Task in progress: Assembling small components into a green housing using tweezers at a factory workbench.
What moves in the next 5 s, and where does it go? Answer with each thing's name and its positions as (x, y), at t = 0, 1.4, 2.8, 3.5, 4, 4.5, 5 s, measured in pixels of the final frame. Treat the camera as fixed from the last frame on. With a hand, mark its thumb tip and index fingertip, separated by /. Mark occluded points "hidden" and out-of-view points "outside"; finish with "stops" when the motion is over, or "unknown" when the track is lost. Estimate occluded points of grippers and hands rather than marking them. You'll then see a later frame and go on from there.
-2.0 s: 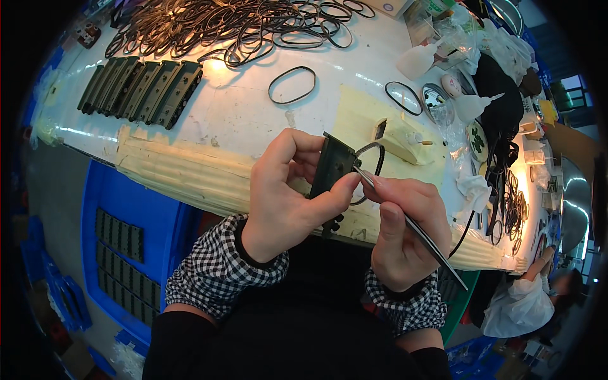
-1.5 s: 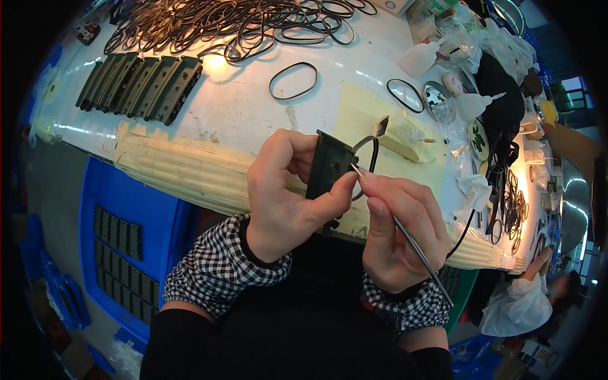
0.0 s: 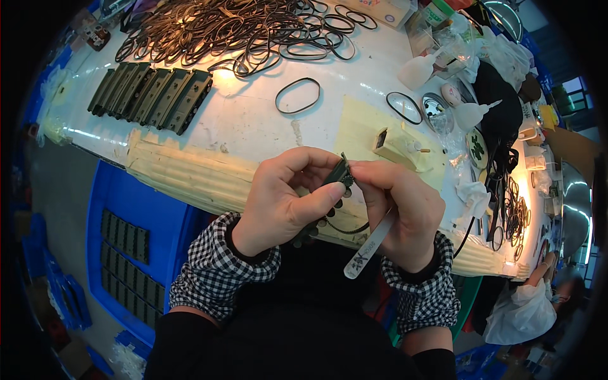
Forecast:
green toy tank housing: (328, 193) (329, 191) (329, 191) (331, 201) (337, 174) (344, 176) (343, 174)
black rubber track loop: (347, 209) (349, 208) (347, 202) (347, 203) (357, 171) (354, 176) (353, 175)
metal tweezers: (377, 236) (386, 235) (373, 231) (368, 229) (370, 239) (365, 249) (371, 231)
left hand: (342, 188)/(342, 164) (343, 193)/(345, 172) (340, 174)/(335, 142) (338, 175)/(348, 157) (343, 142)/(346, 130) (352, 141)/(352, 130) (350, 141)/(352, 129)
right hand: (359, 183)/(357, 168) (360, 184)/(364, 172) (361, 183)/(358, 164) (360, 179)/(361, 168) (361, 213)/(368, 203) (348, 220)/(354, 215) (348, 217)/(353, 210)

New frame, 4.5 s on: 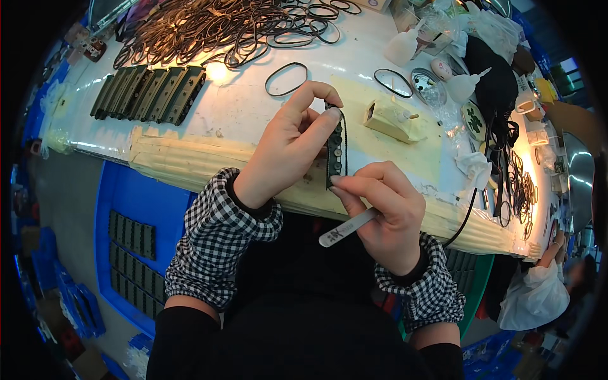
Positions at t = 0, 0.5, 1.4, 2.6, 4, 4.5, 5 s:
green toy tank housing: (334, 148) (333, 147) (340, 147) (337, 151) (334, 152) (343, 158) (342, 178)
black rubber track loop: (344, 146) (343, 146) (350, 149) (348, 150) (342, 152) (352, 159) (351, 181)
metal tweezers: (361, 220) (366, 201) (342, 235) (378, 174) (384, 178) (406, 175) (419, 161)
left hand: (338, 113)/(339, 104) (336, 113)/(339, 103) (344, 115)/(345, 106) (342, 117)/(343, 107) (340, 118)/(342, 106) (349, 132)/(347, 102) (351, 161)/(343, 128)
right hand: (342, 192)/(347, 185) (342, 189)/(346, 180) (342, 197)/(347, 193) (354, 171)/(361, 178) (349, 182)/(344, 198) (375, 175)/(365, 177) (369, 161)/(367, 146)

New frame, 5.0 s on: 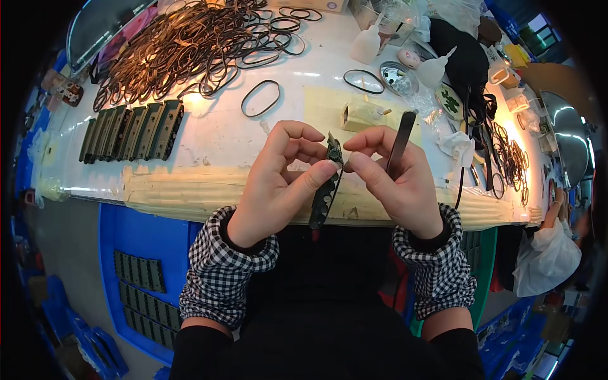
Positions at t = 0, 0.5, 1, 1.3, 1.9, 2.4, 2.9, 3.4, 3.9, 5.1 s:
green toy tank housing: (327, 184) (326, 188) (323, 189) (328, 191) (329, 191) (337, 192) (324, 188) (321, 197) (316, 177) (341, 170)
black rubber track loop: (335, 185) (333, 188) (332, 190) (336, 191) (338, 192) (341, 196) (327, 194) (325, 202) (322, 186) (320, 154)
metal tweezers: (397, 154) (390, 161) (404, 159) (396, 159) (413, 167) (399, 165) (387, 176) (392, 180) (425, 184) (393, 191)
left hand: (332, 167)/(319, 136) (333, 170)/(313, 137) (329, 168)/(313, 139) (335, 172)/(321, 141) (338, 171)/(327, 149) (341, 186)/(343, 179) (322, 195)/(329, 171) (328, 205)/(328, 183) (319, 195)/(314, 174) (319, 165)/(328, 145)
right hand: (349, 164)/(345, 149) (341, 180)/(345, 178) (352, 167)/(349, 169) (348, 174)/(346, 172) (366, 168)/(352, 161) (362, 180)/(351, 168) (347, 182)/(343, 175) (347, 198)/(347, 186) (385, 177)/(358, 167) (360, 178)/(367, 164)

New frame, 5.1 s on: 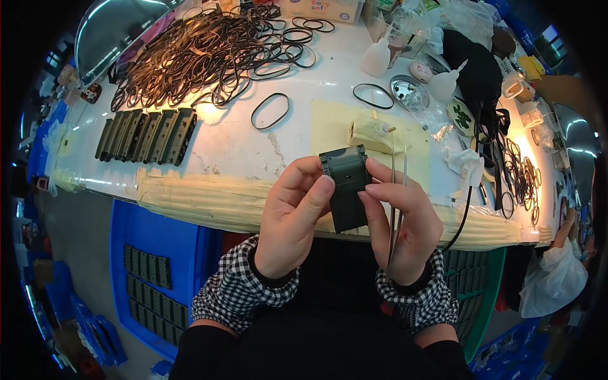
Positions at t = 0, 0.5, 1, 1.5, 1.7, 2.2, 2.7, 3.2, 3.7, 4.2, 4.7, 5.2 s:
green toy tank housing: (347, 188) (353, 191) (346, 184) (344, 177) (346, 177) (345, 178) (342, 176) (350, 169) (334, 185) (336, 198) (338, 201) (341, 194)
black rubber track loop: (327, 171) (335, 181) (335, 187) (347, 182) (349, 182) (348, 181) (344, 181) hidden hidden hidden (339, 209) (340, 203)
metal tweezers: (396, 211) (402, 216) (398, 214) (386, 228) (389, 230) (386, 227) (374, 240) (378, 236) (420, 198) (386, 198) stops
left hand: (325, 182)/(336, 162) (335, 194)/(345, 165) (344, 202)/(342, 162) (347, 191)/(340, 145) (349, 191)/(342, 143) (348, 190)/(341, 143) (344, 191)/(338, 142) (348, 188)/(347, 139) (339, 195)/(350, 156) (336, 207)/(350, 166) (334, 211)/(336, 185) (336, 207)/(337, 184)
right hand: (365, 196)/(372, 184) (371, 203)/(378, 196) (366, 212)/(377, 187) (359, 213)/(371, 187) (361, 211)/(372, 186) (358, 207)/(370, 183) (351, 204)/(355, 184) (359, 200)/(362, 179) (395, 182)/(392, 161) (354, 201)/(358, 183) (354, 203)/(358, 186) (356, 199)/(361, 172)

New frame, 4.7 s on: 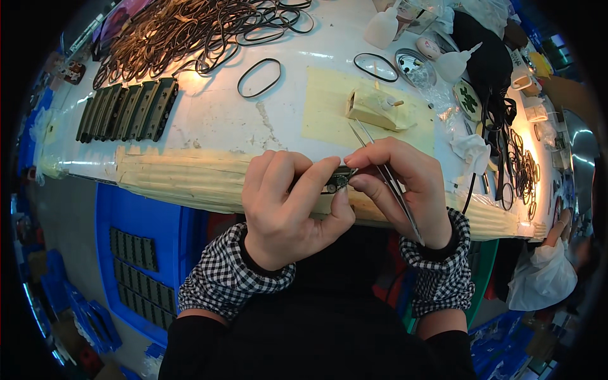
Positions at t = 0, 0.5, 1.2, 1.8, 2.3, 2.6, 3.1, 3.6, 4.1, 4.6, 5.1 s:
green toy tank housing: (334, 180) (338, 172) (334, 150) (333, 150) (337, 147) (352, 172) (354, 178) (354, 130) (355, 134) stops
black rubber track loop: (334, 188) (337, 181) (332, 162) (331, 161) (336, 158) hidden hidden hidden (355, 143) stops
metal tweezers: (389, 181) (391, 176) (378, 213) (370, 220) (393, 216) (400, 180) (403, 183) (429, 129) (440, 131) (438, 132) (458, 133)
thin glue applicator needle: (396, 104) (396, 104) (396, 104) (396, 104) (396, 104) (396, 104) (396, 104) (398, 99) (390, 123) (386, 123) (410, 97)
left hand: (329, 190)/(332, 161) (332, 185)/(333, 160) (331, 164)/(322, 141) (332, 165)/(322, 140) (332, 163)/(328, 136) (338, 183)/(346, 152) (347, 185)/(348, 159) (343, 144)/(347, 118) (347, 151)/(348, 122) (341, 150)/(348, 121) (348, 152)/(348, 124)
right hand: (352, 182)/(358, 163) (355, 179)/(362, 148) (354, 195)/(359, 173) (346, 195)/(351, 170) (360, 190)/(363, 168) (367, 177)/(362, 154) (366, 180)/(363, 161) (405, 108)/(412, 96) (413, 107)/(404, 110) (409, 107)/(401, 110) (427, 93)/(428, 93)

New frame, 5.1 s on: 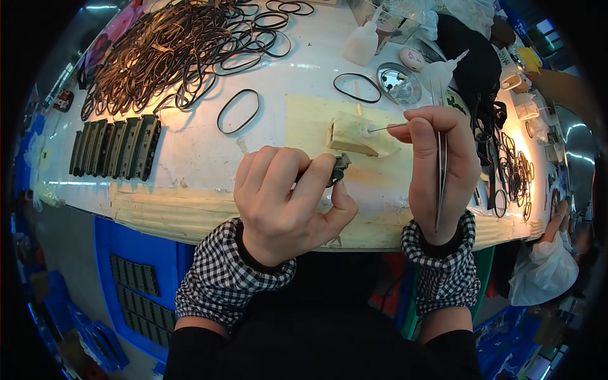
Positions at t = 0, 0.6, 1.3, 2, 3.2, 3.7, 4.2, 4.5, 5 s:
green toy tank housing: (336, 169) (337, 169) (332, 168) (333, 199) (341, 191) (354, 183) (350, 186) (343, 192) (353, 188)
black rubber track loop: (335, 179) (337, 179) (332, 178) hidden hidden (340, 165) (331, 172) (323, 181) (333, 184)
metal tweezers: (441, 161) (420, 166) (438, 166) (431, 190) (405, 155) (415, 190) (403, 200) (392, 209) (418, 198)
thin glue applicator needle: (389, 127) (367, 157) (386, 138) (368, 167) (380, 129) (384, 127) stops
left hand: (329, 186)/(327, 160) (330, 186)/(326, 160) (325, 185)/(323, 158) (304, 173)/(341, 175) (307, 159)/(350, 151) (327, 178)/(350, 157) (324, 182)/(346, 170) (314, 190)/(340, 170) (334, 209)/(344, 169)
right hand: (408, 121)/(409, 120) (387, 144)/(381, 144) (405, 129)/(405, 130) (385, 159)/(384, 156) (387, 125)/(391, 116) (368, 178)/(376, 157) (361, 186)/(374, 167) (354, 195)/(364, 180) (370, 180)/(378, 166)

